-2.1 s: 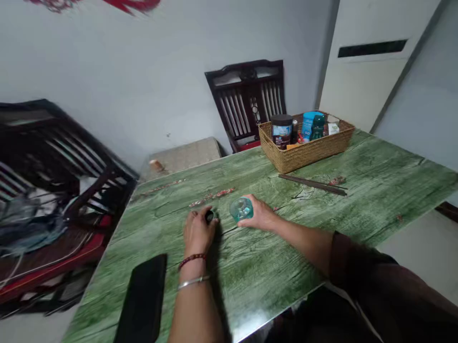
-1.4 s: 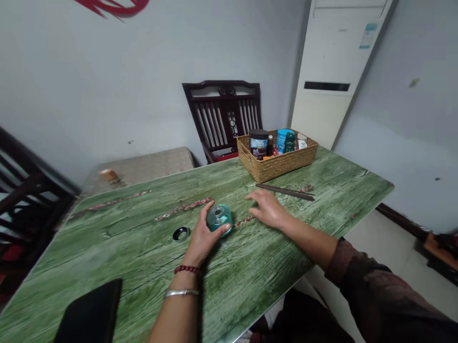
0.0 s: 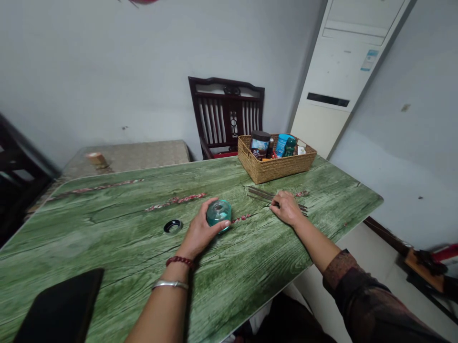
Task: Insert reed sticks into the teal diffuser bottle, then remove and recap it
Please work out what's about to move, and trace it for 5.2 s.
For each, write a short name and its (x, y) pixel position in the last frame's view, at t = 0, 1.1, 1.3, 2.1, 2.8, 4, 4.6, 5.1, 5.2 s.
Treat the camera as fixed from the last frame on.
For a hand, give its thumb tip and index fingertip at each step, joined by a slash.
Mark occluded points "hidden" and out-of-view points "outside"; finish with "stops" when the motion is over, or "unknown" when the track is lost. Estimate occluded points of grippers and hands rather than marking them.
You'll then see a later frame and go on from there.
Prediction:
dark reed stick: hidden hidden hidden (248, 157) (216, 182) stops
dark reed stick: hidden hidden hidden hidden hidden hidden (270, 179) (237, 164) (234, 170)
right hand: (271, 207)/(273, 206) (274, 206)/(274, 206) (274, 206)/(274, 205) (241, 163)/(247, 161) (251, 186)/(251, 186) (275, 205)/(275, 202) (270, 183)/(268, 180) (226, 173)/(232, 172) (224, 178)/(230, 178)

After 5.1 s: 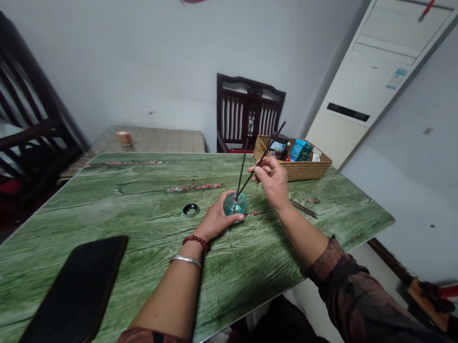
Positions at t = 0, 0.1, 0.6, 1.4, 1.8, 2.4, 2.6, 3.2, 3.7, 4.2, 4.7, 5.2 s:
dark reed stick: (261, 159) (256, 165) (242, 173) hidden hidden hidden hidden hidden hidden hidden hidden hidden
dark reed stick: hidden hidden hidden hidden (288, 190) (266, 157) (256, 163) (245, 165) hidden hidden hidden hidden
dark reed stick: hidden hidden hidden hidden hidden hidden hidden hidden hidden hidden (284, 150) (246, 168)
right hand: (254, 166)/(258, 166) (250, 170)/(254, 171) (279, 183)/(276, 184) (287, 204)/(286, 203) (290, 192)/(288, 191) (260, 161)/(265, 163) (248, 171)/(253, 172) (292, 195)/(287, 191) (287, 204)/(287, 202) (288, 199)/(286, 201) (274, 159)/(278, 156) (239, 177)/(244, 175)

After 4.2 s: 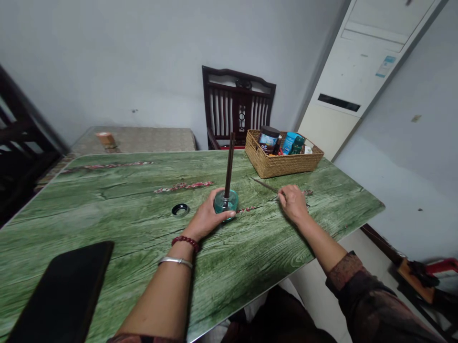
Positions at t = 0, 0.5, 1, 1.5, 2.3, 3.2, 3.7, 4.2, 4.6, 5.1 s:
dark reed stick: hidden (270, 143) (234, 164) hidden hidden hidden hidden hidden hidden hidden
dark reed stick: hidden hidden hidden hidden hidden (275, 153) (239, 160) hidden hidden hidden
dark reed stick: hidden hidden hidden hidden hidden (280, 196) (280, 196) (280, 196) (281, 197) (271, 156)
right hand: (280, 193)/(278, 195) (260, 153)/(264, 151) (227, 174)/(232, 171) (283, 190)/(283, 184) (279, 198)/(279, 193) (272, 162)/(273, 158) (229, 172)/(235, 172) (280, 191)/(280, 184) (281, 198)/(281, 198) (274, 163)/(275, 158)

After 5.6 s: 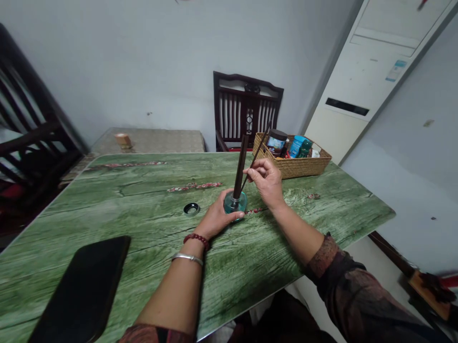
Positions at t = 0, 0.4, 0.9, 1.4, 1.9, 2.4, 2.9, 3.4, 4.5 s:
teal glass diffuser bottle: (235, 204) (235, 205) (235, 204) (231, 180) (232, 173) (232, 173) (232, 173) (229, 173) (240, 214)
bunch of dark reed sticks: hidden (241, 168) (238, 166) (233, 146) (236, 143) (236, 143) (236, 143) (233, 142) (278, 156)
left hand: (243, 214)/(236, 192) (244, 214)/(236, 192) (242, 213)/(232, 193) (236, 183)/(226, 170) (227, 173)/(217, 167) (223, 196)/(208, 170) (223, 195)/(212, 175) (238, 166)/(226, 154) (196, 206)/(191, 194)
right hand: (247, 169)/(253, 169) (244, 193)/(245, 188) (258, 200)/(255, 199) (258, 200)/(254, 199) (256, 199)/(257, 198) (282, 169)/(276, 146) (263, 194)/(257, 178) (254, 185)/(247, 184) (262, 155)/(251, 166)

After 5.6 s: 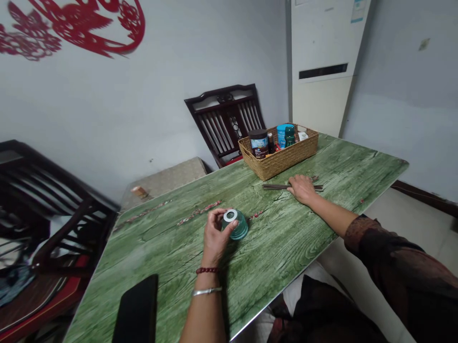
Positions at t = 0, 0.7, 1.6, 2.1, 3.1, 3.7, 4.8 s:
teal glass diffuser bottle: (236, 226) (235, 225) (235, 223) (234, 222) (232, 223) (232, 220) (231, 218)
left hand: (237, 221)/(225, 214) (235, 220)/(225, 214) (234, 220)/(222, 208) (235, 223)/(222, 202) (233, 219)/(223, 207) (193, 242)/(200, 252) (219, 211)/(212, 199)
right hand: (289, 189)/(291, 183) (283, 216)/(286, 214) (239, 240)/(233, 209) (232, 238)/(231, 213) (230, 237)/(229, 212) (268, 177)/(275, 194) (228, 234)/(228, 203)

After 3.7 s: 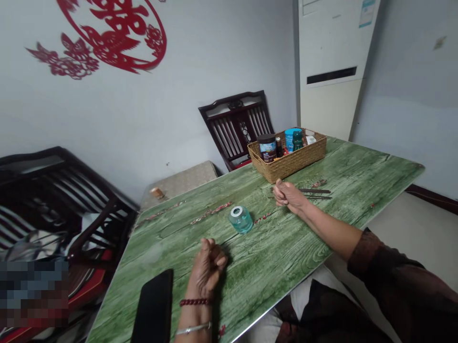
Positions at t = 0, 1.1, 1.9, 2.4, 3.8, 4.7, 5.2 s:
black ring-shaped bottle cap: (236, 212) (236, 212) (235, 212) hidden (211, 224) (212, 229) (212, 229)
left hand: (206, 239)/(211, 249) (229, 211)/(223, 200) (226, 217)/(225, 201) unknown
right hand: (275, 179)/(282, 196) (238, 233)/(237, 204) (237, 237)/(237, 213) (237, 238)/(237, 212) (237, 238)/(237, 212) (260, 216)/(256, 204) (297, 195)/(298, 198)

